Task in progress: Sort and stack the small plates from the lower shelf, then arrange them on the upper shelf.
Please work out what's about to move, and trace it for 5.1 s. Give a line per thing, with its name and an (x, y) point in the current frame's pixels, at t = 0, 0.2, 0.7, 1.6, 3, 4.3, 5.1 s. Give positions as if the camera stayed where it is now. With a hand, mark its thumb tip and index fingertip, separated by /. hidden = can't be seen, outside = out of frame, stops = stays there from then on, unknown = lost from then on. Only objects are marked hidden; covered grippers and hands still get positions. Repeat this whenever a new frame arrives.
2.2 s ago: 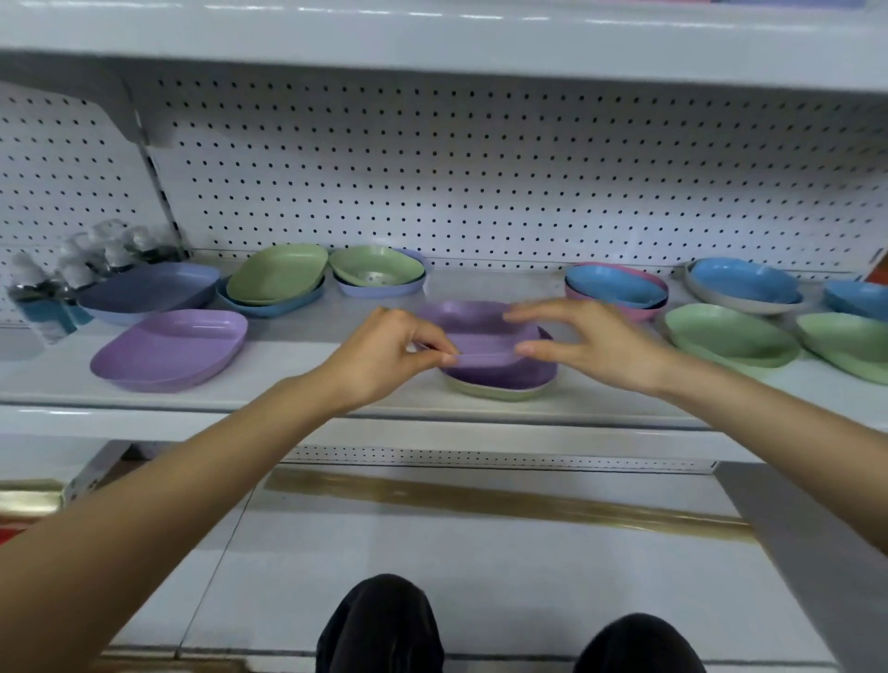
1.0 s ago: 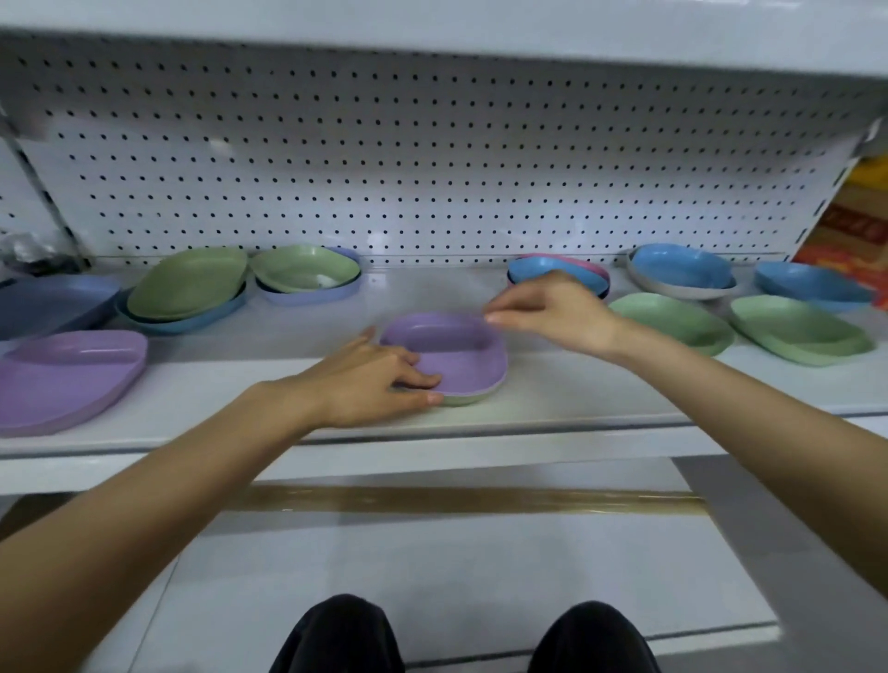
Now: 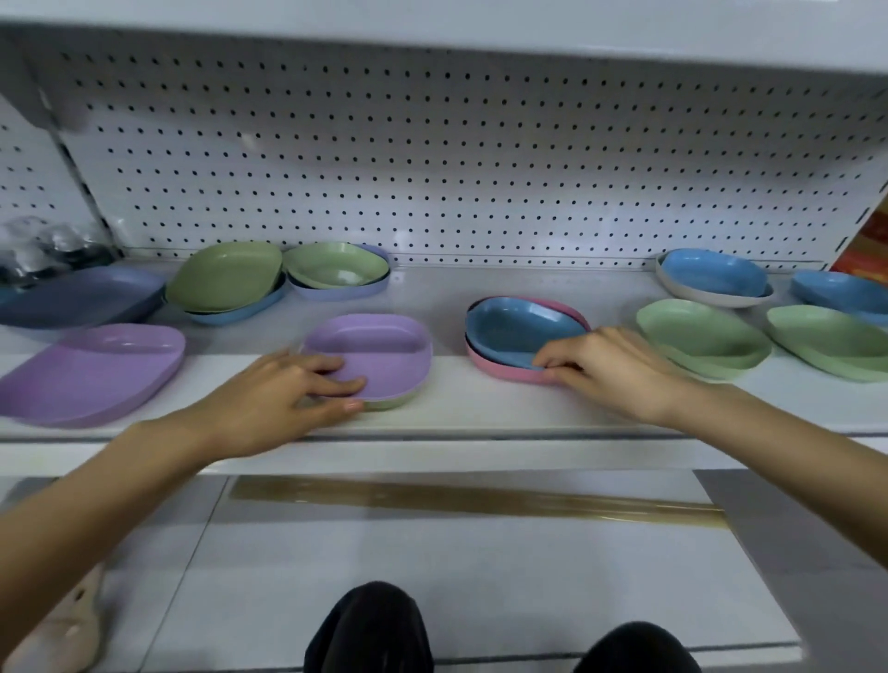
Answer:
small purple plate: (369, 355) (364, 371) (409, 372) hidden hidden hidden hidden
small green plate: (384, 402) (378, 422) (410, 422) stops
small blue plate: (522, 332) (530, 360) (553, 280) (403, 369) (547, 391) stops
pink plate: (519, 364) (528, 393) (590, 360) stops
small green plate: (702, 336) (702, 336) (702, 336) (702, 336) (710, 338) (481, 354) (472, 356)
left hand: (355, 407)/(372, 378) (352, 428)/(370, 393) (391, 388)/(382, 334) (408, 419)/(412, 373) (533, 408)/(499, 374) (488, 408)/(483, 365) (501, 406)/(497, 372)
right hand: (550, 363)/(532, 367) (568, 399)/(547, 388) (602, 312)/(595, 301) (436, 418)/(432, 391) (734, 386)/(729, 384) (518, 399)/(503, 363) (535, 359)/(523, 332)

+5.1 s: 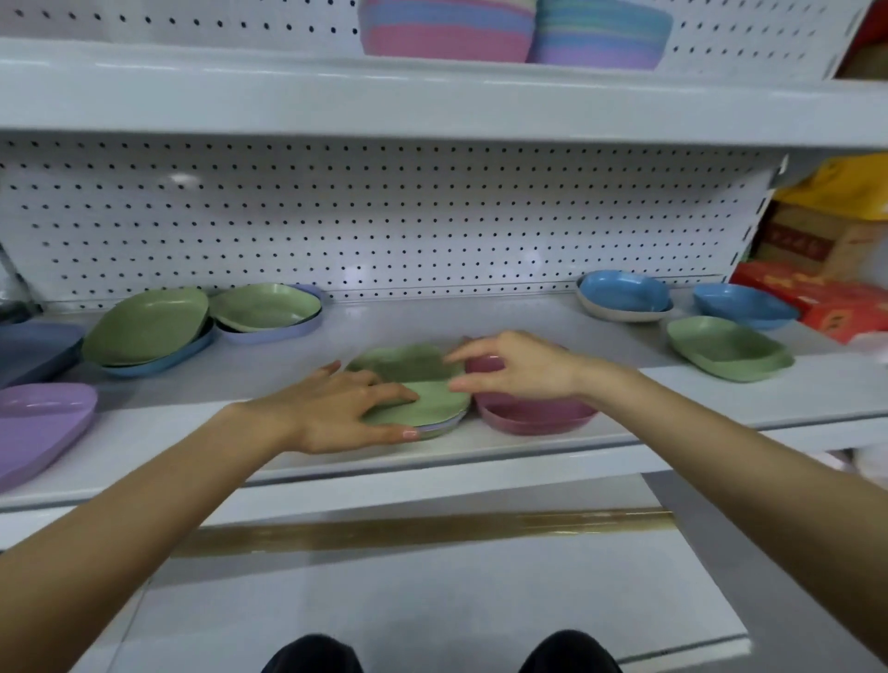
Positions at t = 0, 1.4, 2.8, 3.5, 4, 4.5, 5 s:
pink plate: (534, 402) (534, 402) (534, 402) (534, 402) (558, 379) (545, 362) (544, 358)
small blue plate: (624, 291) (603, 294) (402, 382) (405, 377) (399, 373) stops
left hand: (415, 434)/(419, 401) (492, 340)/(472, 358) (365, 427)/(373, 376) (403, 435)/(405, 400) (539, 400)/(530, 372) (555, 398)/(547, 395) (554, 391)/(535, 389)
right hand: (448, 386)/(442, 360) (608, 318)/(604, 312) (428, 408)/(422, 382) (423, 423)/(424, 420) (585, 340)/(573, 330) (626, 323)/(623, 314) (626, 311)/(626, 318)

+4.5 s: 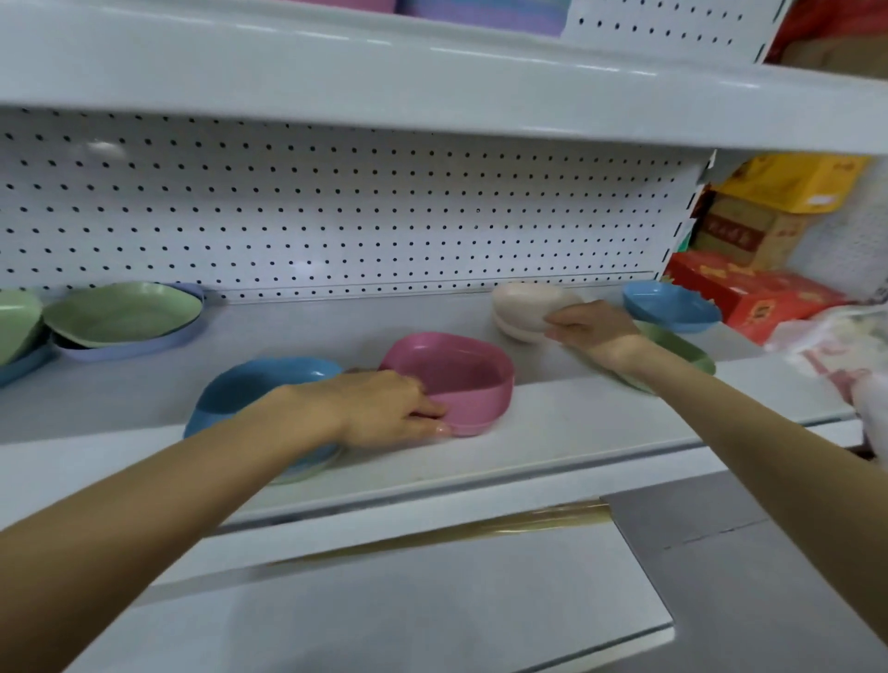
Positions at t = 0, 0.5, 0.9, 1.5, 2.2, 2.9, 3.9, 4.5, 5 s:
pink plate: (448, 380) (448, 377) (461, 424) stops
beige plate: (534, 311) (536, 305) (473, 329) (448, 370) (461, 378) (467, 365) stops
small green plate: (673, 354) (673, 354) (673, 354) (673, 354) (633, 375) (630, 364) (560, 325) (294, 377) (275, 411)
left hand: (452, 426)/(451, 417) (452, 418)/(439, 410) (403, 341)/(396, 350) (415, 394)/(416, 391) (456, 428)/(435, 424) (496, 423)/(496, 386) (443, 324)/(434, 341) (191, 388)/(230, 396) (236, 430)/(271, 407)
right hand: (544, 331)/(543, 319) (544, 317)/(545, 324) (484, 348)/(487, 349) (475, 404)/(464, 388) (592, 355)/(587, 345) (647, 390)/(633, 375) (587, 339)/(588, 347) (287, 412)/(288, 411) (287, 454)/(286, 404)

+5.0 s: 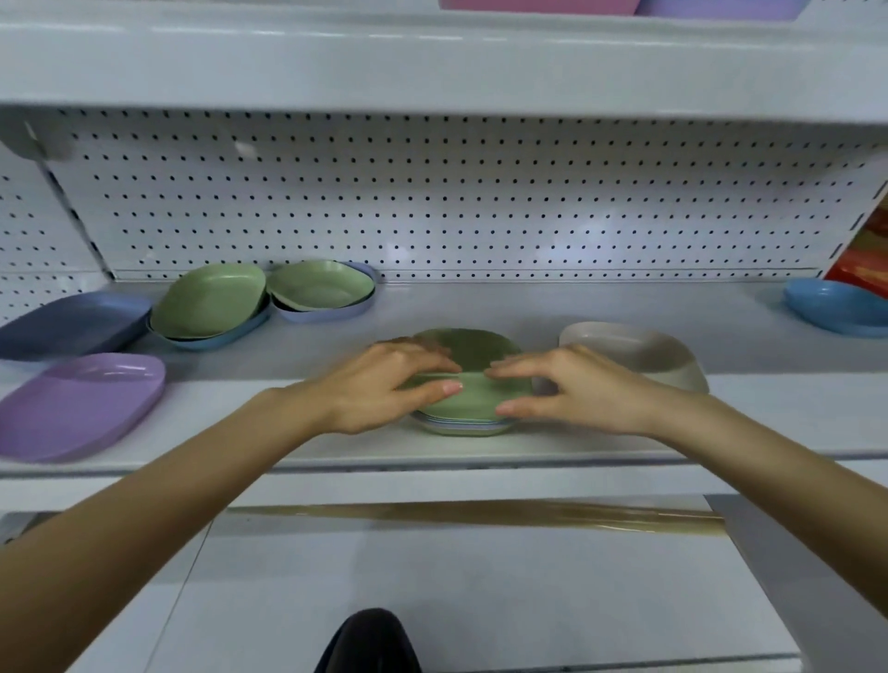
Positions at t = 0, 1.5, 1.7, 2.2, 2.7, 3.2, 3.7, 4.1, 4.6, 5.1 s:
small green plate: (208, 301) (208, 301) (208, 301) (219, 299) (238, 304) (253, 305) (284, 291) (445, 309) (469, 376) (460, 383)
small green plate: (319, 284) (319, 284) (319, 284) (331, 292) (332, 300) (337, 288) (454, 312) (574, 312) (583, 313) (485, 334)
left hand: (461, 384)/(463, 371) (209, 341)/(215, 304) (213, 329)/(217, 309) (227, 342)/(211, 355) (236, 329)/(242, 336) (243, 328)/(243, 317) (292, 288)/(277, 290) (444, 326)/(445, 317) (521, 392)/(480, 424) (395, 328)/(400, 353)
right hand: (493, 410)/(478, 369) (337, 325)/(352, 313) (326, 321)/(347, 315) (336, 318)/(337, 322) (336, 324)/(342, 314) (343, 302)/(345, 294) (448, 333)/(441, 324) (570, 326)/(564, 321) (586, 319)/(576, 317) (481, 359)/(474, 351)

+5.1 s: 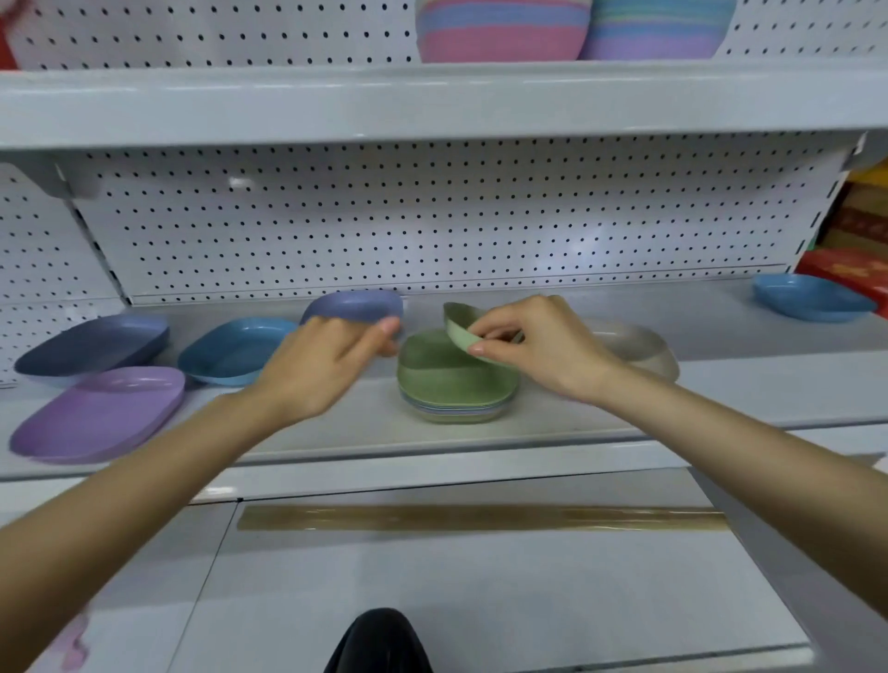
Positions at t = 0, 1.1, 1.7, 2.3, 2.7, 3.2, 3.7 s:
small green plate: (475, 330) (455, 367) (466, 381) stops
small blue plate: (236, 351) (236, 351) (236, 351) (237, 348) (248, 329) (458, 320) (473, 362)
lavender-blue plate: (352, 308) (352, 308) (352, 308) (343, 318) (342, 285) (541, 282) (598, 341)
left hand: (392, 320)/(398, 348) (445, 412)/(448, 374) (307, 332)/(312, 321) (215, 383)/(225, 380) (231, 329)/(229, 325) (449, 331)/(451, 334) (506, 369)/(484, 377)
right hand: (470, 349)/(463, 342) (475, 409)/(468, 379) (397, 340)/(396, 325) (350, 346)/(356, 349) (349, 289)/(356, 293) (562, 306)/(565, 303) (616, 371)/(647, 383)

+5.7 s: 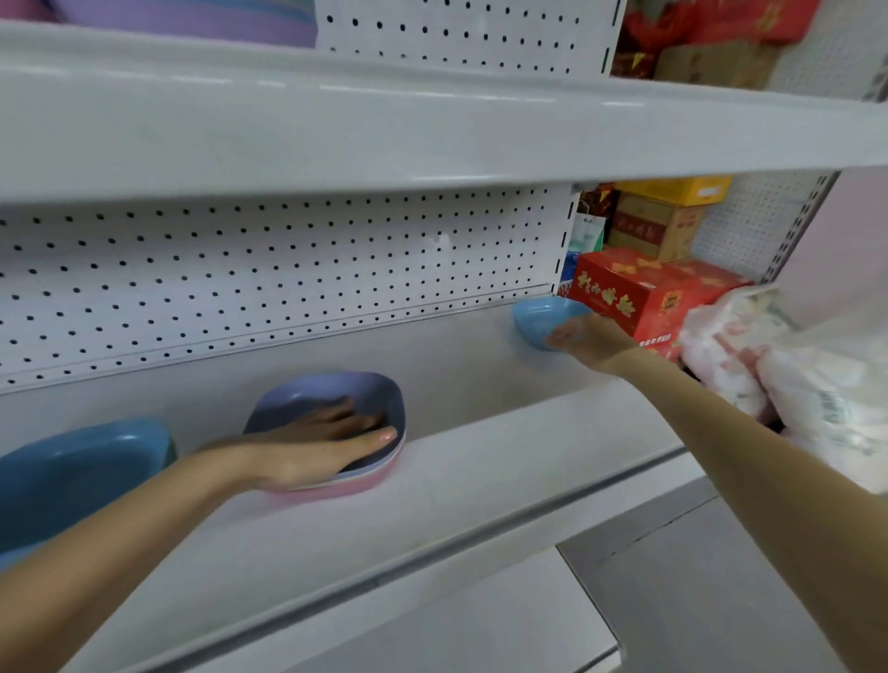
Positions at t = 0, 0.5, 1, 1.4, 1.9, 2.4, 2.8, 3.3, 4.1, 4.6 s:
lavender-blue plate: hidden (329, 422) (323, 463) (323, 463) (323, 463) (323, 463) (323, 463) (323, 463) hidden hidden
small blue plate: (549, 322) (511, 369) (498, 395) (306, 357) outside (31, 491) (5, 512) outside stops
right hand: (547, 337)/(553, 341) (493, 380)/(490, 385) (508, 422)/(506, 421) (316, 397)/(332, 404) outside/(21, 565) outside/(42, 573) outside outside outside outside

